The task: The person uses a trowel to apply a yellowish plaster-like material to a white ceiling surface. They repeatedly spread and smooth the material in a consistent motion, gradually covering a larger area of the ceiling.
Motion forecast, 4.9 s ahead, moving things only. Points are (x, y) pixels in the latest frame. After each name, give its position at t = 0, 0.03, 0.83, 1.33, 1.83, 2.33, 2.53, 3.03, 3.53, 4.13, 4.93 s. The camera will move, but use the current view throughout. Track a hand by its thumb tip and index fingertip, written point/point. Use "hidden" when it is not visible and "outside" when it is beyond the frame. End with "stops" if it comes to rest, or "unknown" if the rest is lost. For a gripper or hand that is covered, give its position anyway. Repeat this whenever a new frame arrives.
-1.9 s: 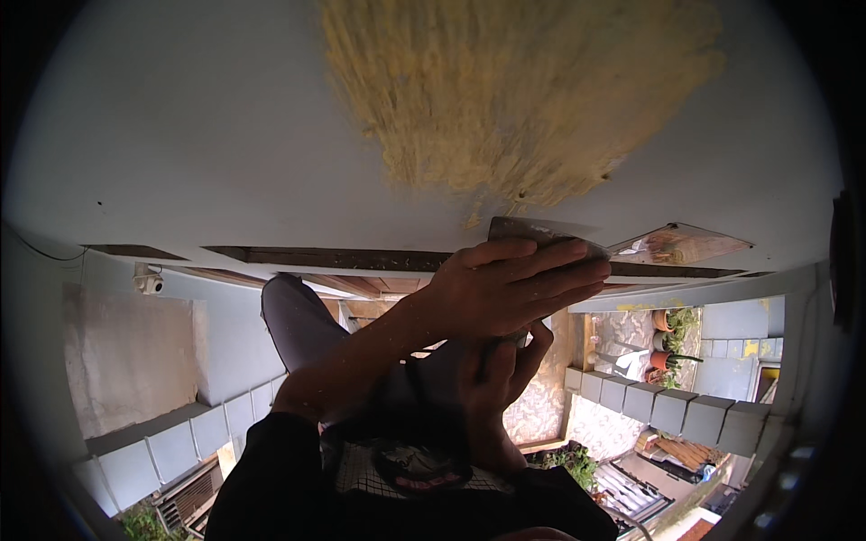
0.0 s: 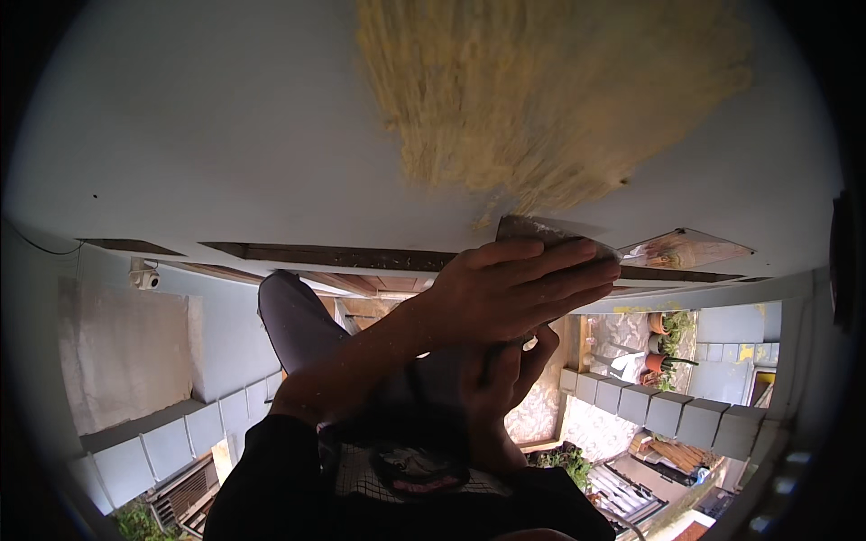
wide metal putty trowel: (545, 237) (545, 231) (538, 221) (534, 235) (535, 233) (556, 215) (568, 201) (544, 223) (538, 229) (544, 223) (545, 224)
left hand: (563, 294)/(591, 279) (563, 292)/(592, 278) (561, 279)/(589, 264) (571, 286)/(594, 265) (565, 282)/(590, 267) (582, 275)/(611, 261) (589, 267)/(624, 253) (569, 280)/(600, 262) (565, 285)/(593, 267) (563, 276)/(595, 262) (562, 281)/(610, 255)
right hand: (488, 338)/(514, 321) (487, 337)/(513, 321) (471, 323)/(502, 300) (481, 329)/(505, 307) (494, 325)/(521, 300) (502, 330)/(526, 298) (513, 330)/(525, 297) (487, 322)/(515, 300) (485, 323)/(507, 301) (484, 336)/(516, 312) (520, 335)/(541, 303)

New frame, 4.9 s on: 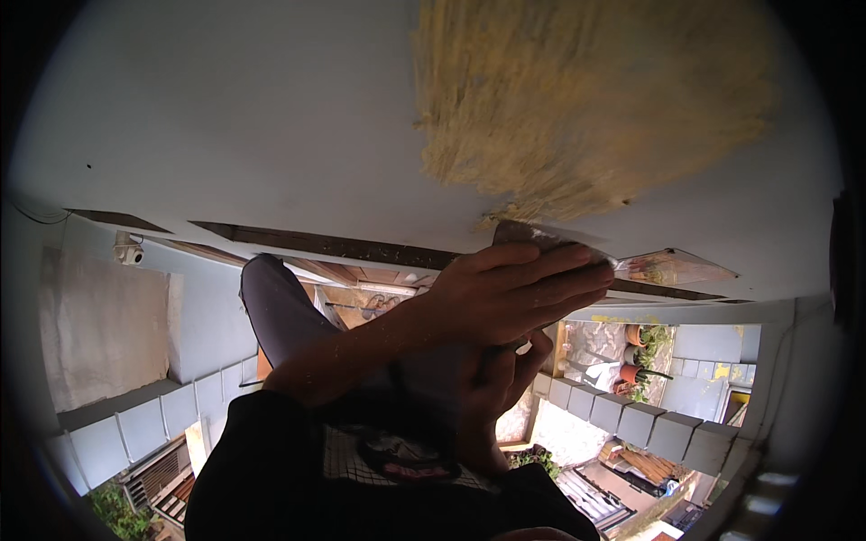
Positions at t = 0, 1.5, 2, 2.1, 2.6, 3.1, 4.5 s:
wide metal putty trowel: (541, 243) (574, 229) (538, 247) (552, 230) (539, 220) (527, 224) (511, 234)
left hand: (553, 301)/(603, 282) (587, 301)/(634, 278) (570, 298)/(602, 281) (578, 297)/(604, 283) (580, 299)/(609, 278) (575, 290)/(605, 273) (546, 293)/(573, 278)
right hand: (505, 350)/(527, 319) (522, 354)/(532, 323) (512, 356)/(520, 319) (514, 360)/(522, 321) (505, 347)/(516, 312) (504, 350)/(513, 317) (490, 339)/(503, 317)

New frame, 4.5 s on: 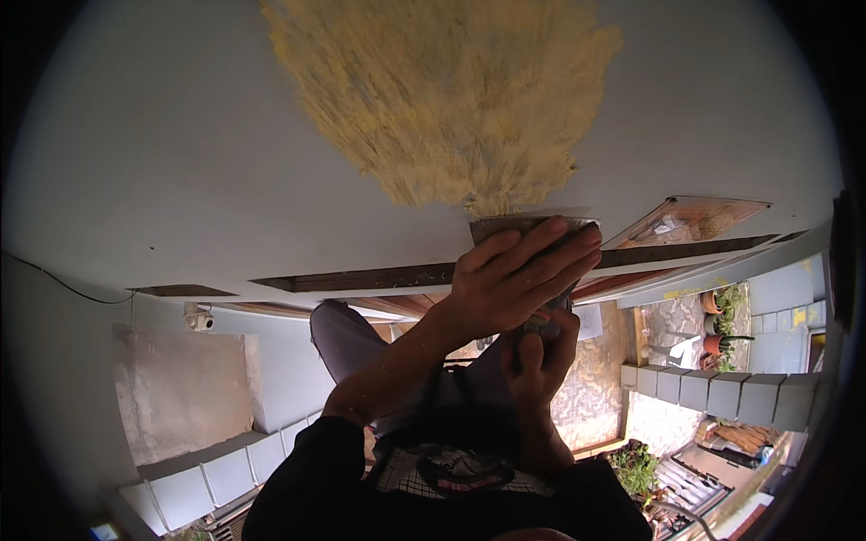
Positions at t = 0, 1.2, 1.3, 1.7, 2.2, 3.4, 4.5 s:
wide metal putty trowel: (522, 229) (527, 245) (532, 225) (526, 233) (542, 217) (540, 219) (568, 227)
left hand: (564, 275)/(586, 254) (571, 281)/(592, 260) (575, 272)/(596, 251) (565, 279)/(587, 262) (583, 269)/(606, 250) (586, 265)/(605, 244) (603, 275)/(623, 256)
right hand: (528, 331)/(540, 309) (524, 344)/(542, 319) (522, 327)/(546, 299) (527, 336)/(548, 310) (532, 339)/(543, 303) (542, 331)/(560, 292) (566, 337)/(573, 302)

